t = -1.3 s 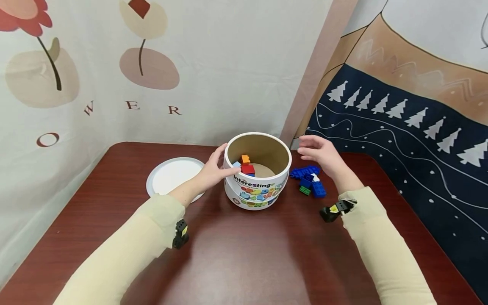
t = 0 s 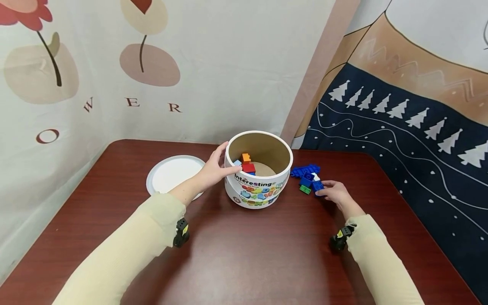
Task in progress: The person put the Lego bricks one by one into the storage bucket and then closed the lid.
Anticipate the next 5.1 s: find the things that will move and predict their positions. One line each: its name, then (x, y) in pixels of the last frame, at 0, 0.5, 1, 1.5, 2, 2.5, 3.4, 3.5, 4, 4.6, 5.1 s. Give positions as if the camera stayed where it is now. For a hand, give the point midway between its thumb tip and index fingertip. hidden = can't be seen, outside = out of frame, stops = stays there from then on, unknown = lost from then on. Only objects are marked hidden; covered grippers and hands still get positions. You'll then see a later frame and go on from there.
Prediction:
blue brick: (318, 187) (323, 187) (327, 180) (326, 168) (319, 155) (305, 146) (272, 147) (269, 147) hidden hidden hidden
right hand: (313, 188) (320, 186) (324, 179) (324, 165) (317, 152) (302, 143) (269, 144) (267, 144) (292, 138) (308, 162) (304, 174)

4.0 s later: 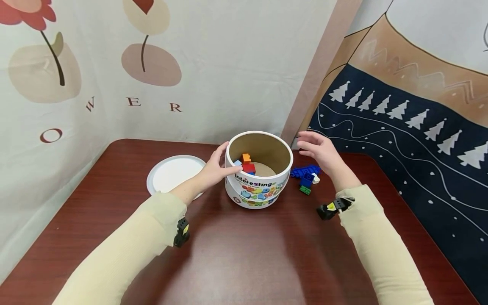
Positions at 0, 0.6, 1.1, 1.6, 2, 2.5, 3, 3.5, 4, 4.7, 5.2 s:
square blue brick: (307, 181) (307, 181) (307, 181) (306, 181) (308, 179) (312, 166) (311, 158) (303, 150) (286, 147) hidden hidden
right hand: (292, 138) (308, 162) (304, 175) (303, 177) (305, 173) (309, 162) (308, 153) (300, 143) (281, 141) (276, 140) (298, 160)

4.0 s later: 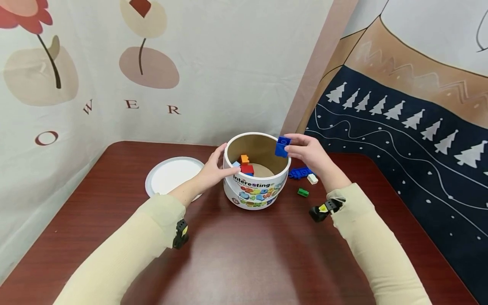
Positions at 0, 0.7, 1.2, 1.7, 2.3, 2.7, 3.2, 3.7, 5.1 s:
small green brick: (303, 192) (303, 192) (303, 192) (303, 192) (302, 192) (302, 190) (302, 183) (305, 170) (282, 143)
right hand: (279, 142) (274, 140) (296, 161) (300, 181) (297, 191) (297, 190) (298, 182) (301, 171) (277, 144)

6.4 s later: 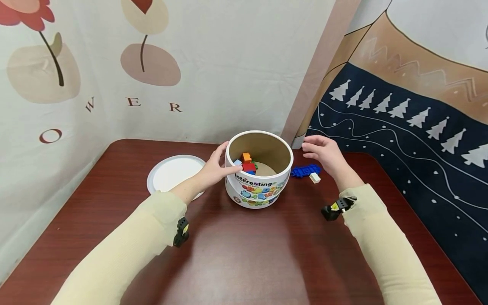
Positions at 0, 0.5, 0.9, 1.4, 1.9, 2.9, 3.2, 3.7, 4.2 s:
small white brick: (315, 178) (315, 178) (315, 178) (314, 178) (313, 178) (325, 168) (325, 162) (318, 154) (305, 146)
right hand: (297, 142) (310, 160) (314, 169) (310, 175) (309, 178) (322, 166) (322, 161) (313, 151) (299, 143)

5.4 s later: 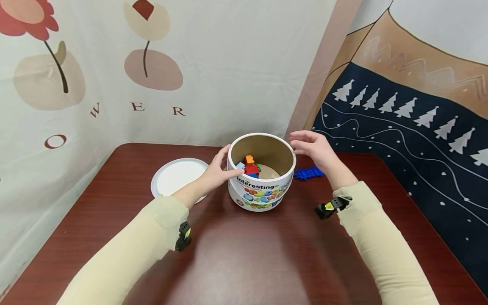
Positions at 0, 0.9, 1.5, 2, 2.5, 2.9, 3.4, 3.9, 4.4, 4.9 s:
long blue Lego piece: (309, 174) (309, 174) (307, 173) (310, 171) (313, 166) (314, 158) (315, 150) (302, 140) (281, 142) (273, 144)
right hand: (284, 139) (309, 165) (306, 175) (310, 174) (313, 170) (315, 162) (316, 154) (303, 145) (283, 145) (275, 147)

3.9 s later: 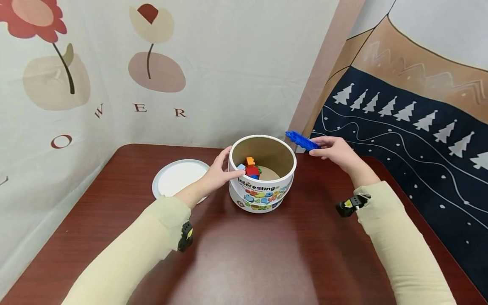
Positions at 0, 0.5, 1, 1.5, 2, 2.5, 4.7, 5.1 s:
long blue Lego piece: (303, 141) (282, 143) (274, 145) (266, 173) stops
round white bucket lid: (181, 182) (181, 182) (181, 182) (181, 182) (181, 182) (181, 182) (167, 177) (160, 165)
right hand: (304, 147) (284, 147) (276, 149) (277, 146) (258, 133) (211, 133) (193, 172) (188, 158)

